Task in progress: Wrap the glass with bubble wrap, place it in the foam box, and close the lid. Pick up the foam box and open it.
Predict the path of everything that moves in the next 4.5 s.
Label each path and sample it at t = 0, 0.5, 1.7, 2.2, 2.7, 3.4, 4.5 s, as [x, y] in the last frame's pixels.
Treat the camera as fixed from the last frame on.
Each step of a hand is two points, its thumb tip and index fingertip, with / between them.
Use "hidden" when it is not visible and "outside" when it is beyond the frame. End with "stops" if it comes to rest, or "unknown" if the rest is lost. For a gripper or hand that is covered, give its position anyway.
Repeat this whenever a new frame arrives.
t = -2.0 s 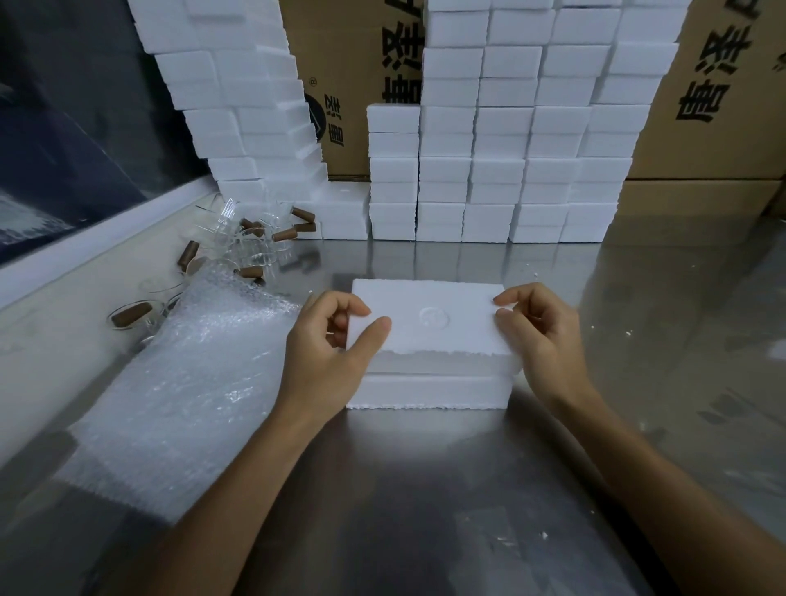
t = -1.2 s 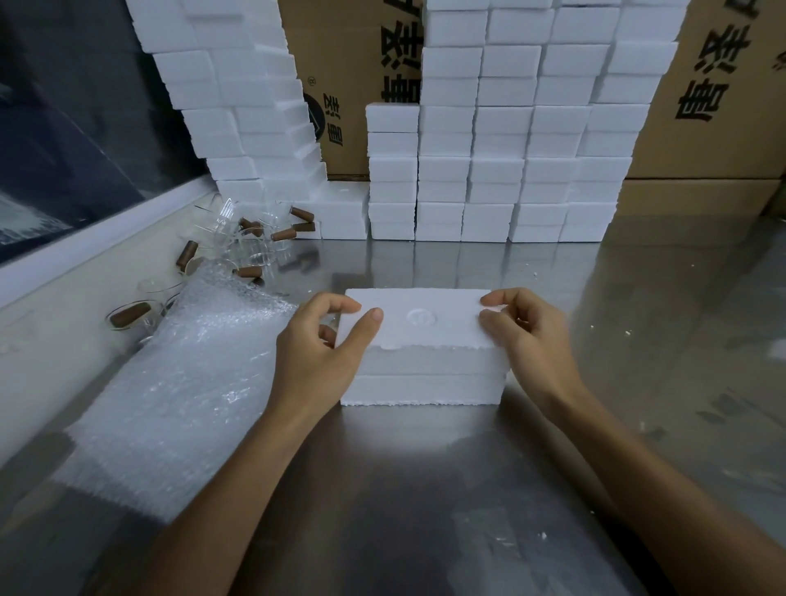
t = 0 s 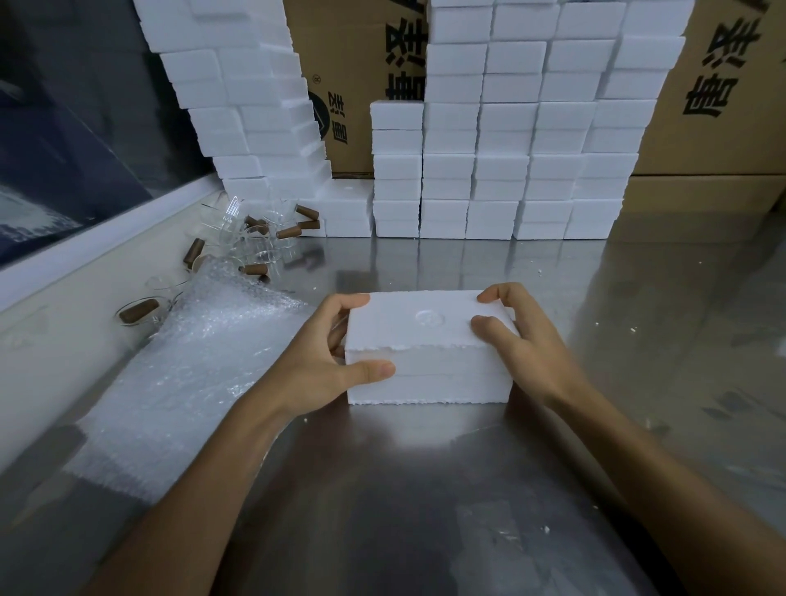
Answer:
white foam box lid: [429, 327] [426, 328] [430, 331] [425, 318] [420, 297] [413, 276] [385, 61]
white foam box base: [429, 388] [427, 389] [432, 392] [431, 367] [424, 344] [399, 322] [386, 91]
left hand: [393, 369]/[373, 301] [376, 376]/[367, 301] [385, 389]/[366, 306] [366, 369]/[371, 310] [372, 330]/[378, 313] [390, 253]/[403, 270] [392, 317]/[395, 324]
right hand: [479, 317]/[479, 301] [474, 321]/[471, 301] [473, 324]/[468, 298] [478, 391]/[479, 265] [469, 382]/[480, 272] [428, 348]/[459, 268] [410, 111]/[400, 45]

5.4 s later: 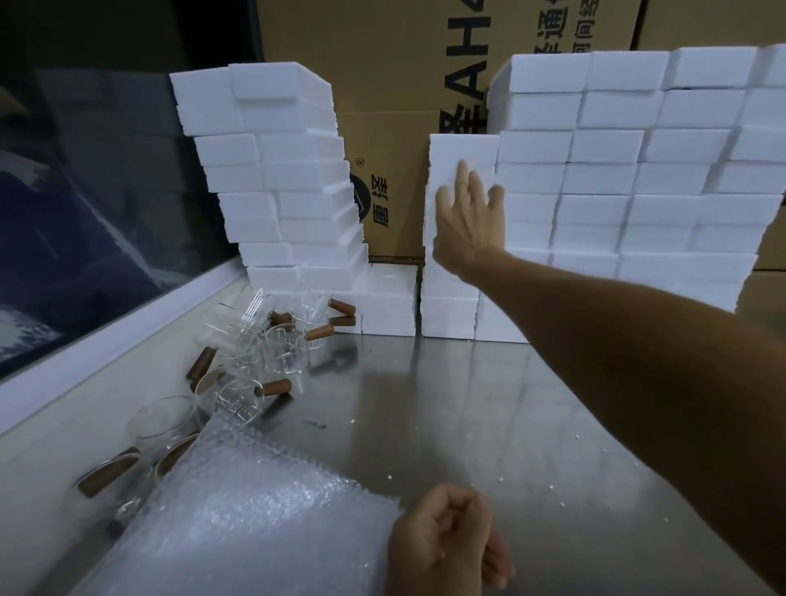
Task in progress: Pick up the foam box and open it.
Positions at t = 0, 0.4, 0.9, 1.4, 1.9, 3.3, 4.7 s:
white foam box lid: [389, 289] [389, 289] [390, 295] [391, 303] [416, 344] [564, 520] [563, 468]
white foam box base: [388, 324] [388, 324] [385, 332] [382, 340] [411, 399] [548, 592] outside
left hand: [498, 506]/[497, 527] [476, 499]/[498, 531] unknown
right hand: [448, 236]/[452, 194] [382, 309]/[395, 325] unknown

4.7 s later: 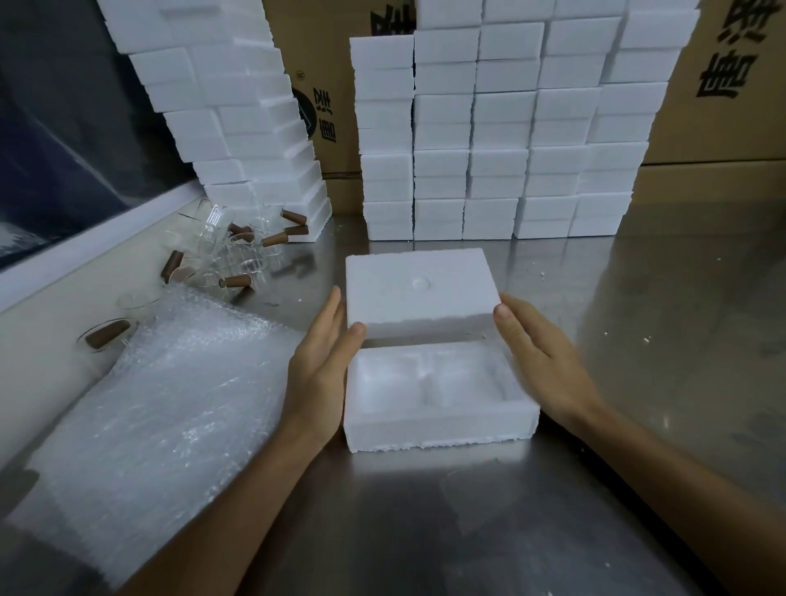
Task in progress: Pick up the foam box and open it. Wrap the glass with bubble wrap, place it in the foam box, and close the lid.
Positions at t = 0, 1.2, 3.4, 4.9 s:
white foam box lid: [421, 291] [421, 321] [397, 317] [397, 317]
glass cup with wooden handle: [268, 214] [268, 214] [292, 239] [415, 314]
left hand: [363, 326]/[343, 287] [366, 338]/[376, 333] [363, 331]/[374, 323] [264, 323]/[234, 339]
right hand: [501, 309]/[482, 291] [479, 333]/[492, 346] [310, 216]/[305, 221] [424, 340]/[437, 274]

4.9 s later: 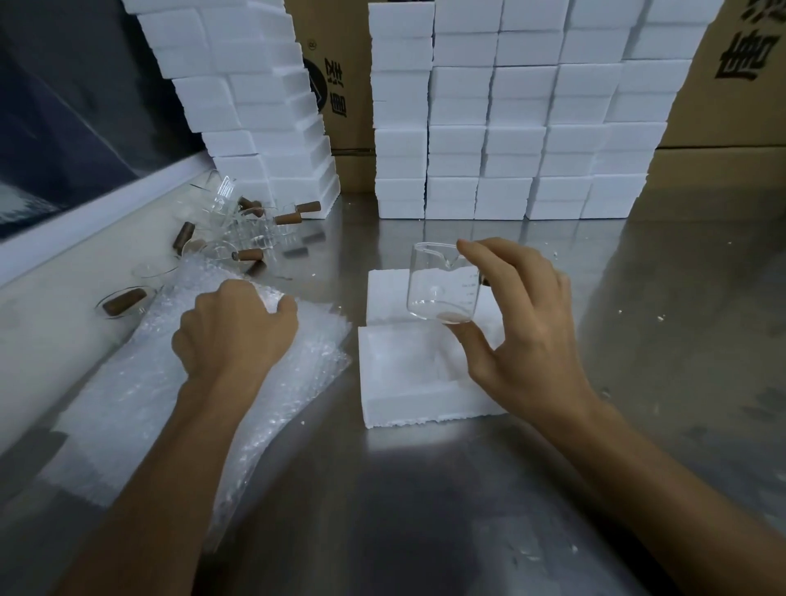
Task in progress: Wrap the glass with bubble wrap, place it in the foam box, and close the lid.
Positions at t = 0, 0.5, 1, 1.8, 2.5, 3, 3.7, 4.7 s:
glass cup with wooden handle: [443, 283] [450, 280] [470, 276] [480, 266] [472, 257] [405, 281] [397, 271] [433, 272]
bubble wrap sheet: [209, 375] [209, 369] [220, 344] [298, 298] [288, 256] [301, 256] [380, 236] [415, 240]
left hand: [284, 293]/[254, 309] [267, 313]/[249, 322] [256, 284]/[277, 284] [303, 264]/[310, 261] [288, 243]/[294, 248] [327, 291]/[315, 214] [376, 312]/[383, 197] [333, 249]/[321, 220]
right hand: [449, 310]/[467, 243] [446, 318]/[474, 275] [459, 308]/[487, 268] [462, 300]/[503, 278] [451, 287]/[469, 294] [429, 269]/[398, 291] [383, 259]/[368, 246] [413, 255]/[401, 236]

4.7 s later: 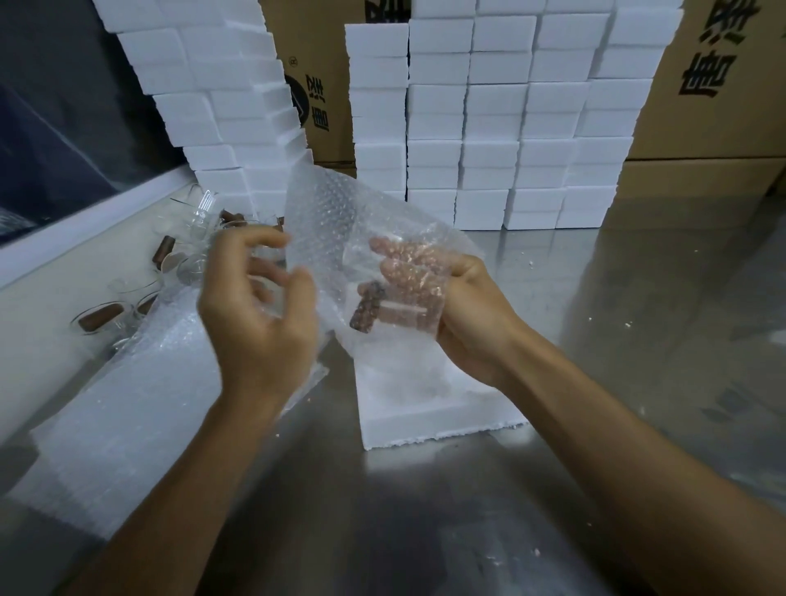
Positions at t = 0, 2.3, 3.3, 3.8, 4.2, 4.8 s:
glass cup with wooden handle: [403, 285] [378, 305] [355, 284] [360, 297] [349, 312] [330, 314]
bubble wrap sheet: [375, 258] [409, 305] [375, 216] [379, 233] [364, 256] [342, 268]
left hand: [302, 265]/[288, 238] [344, 284]/[345, 261] [348, 277]/[336, 255] [355, 269]/[361, 247] [336, 264]/[342, 256] [288, 249]/[308, 246]
right hand: [382, 269]/[370, 251] [366, 279]/[351, 262] [392, 259]/[389, 265] [395, 262]/[394, 267] [386, 265]/[386, 283] [366, 285]/[389, 214]

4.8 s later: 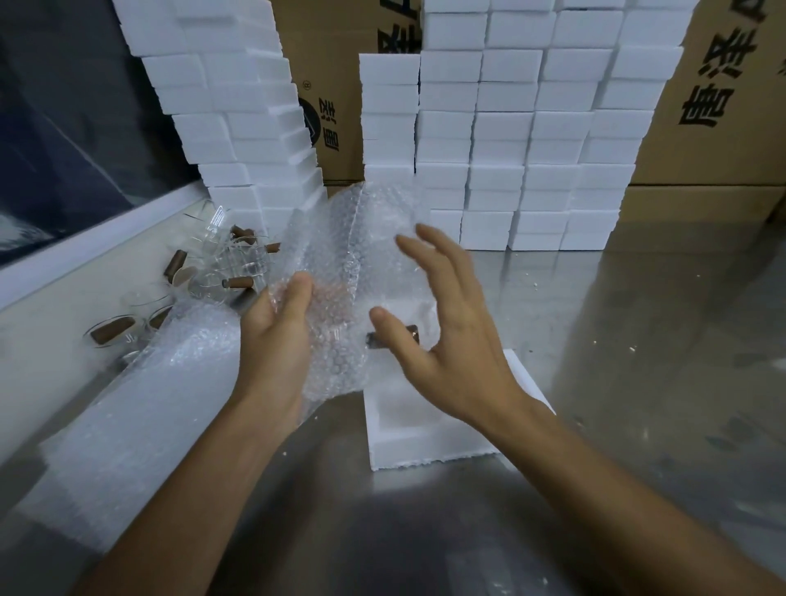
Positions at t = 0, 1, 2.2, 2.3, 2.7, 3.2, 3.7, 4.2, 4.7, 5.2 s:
glass cup with wooden handle: [340, 334] [358, 329] [420, 315] [419, 316] [402, 314] [371, 310] [358, 331] [364, 332] [370, 325] [396, 320]
bubble wrap sheet: [354, 289] [359, 323] [420, 312] [419, 313] [403, 311] [377, 303] [353, 323] [373, 330] [374, 324] [402, 325]
left hand: [302, 270]/[321, 267] [313, 266]/[332, 257] [438, 335]/[425, 303] [443, 337]/[443, 329] [430, 327]/[387, 294] [412, 333]/[362, 300] [404, 357]/[368, 299] [401, 348]/[350, 295] [358, 297]/[390, 296] [370, 298]/[399, 297]
right hand: [378, 308]/[402, 240] [411, 281]/[420, 326] [460, 238]/[467, 282] [457, 240]/[465, 282] [453, 247]/[449, 286] [387, 284]/[393, 259] [335, 333]/[383, 380] [367, 327]/[369, 298] [362, 369]/[378, 318] [411, 329]/[376, 321]

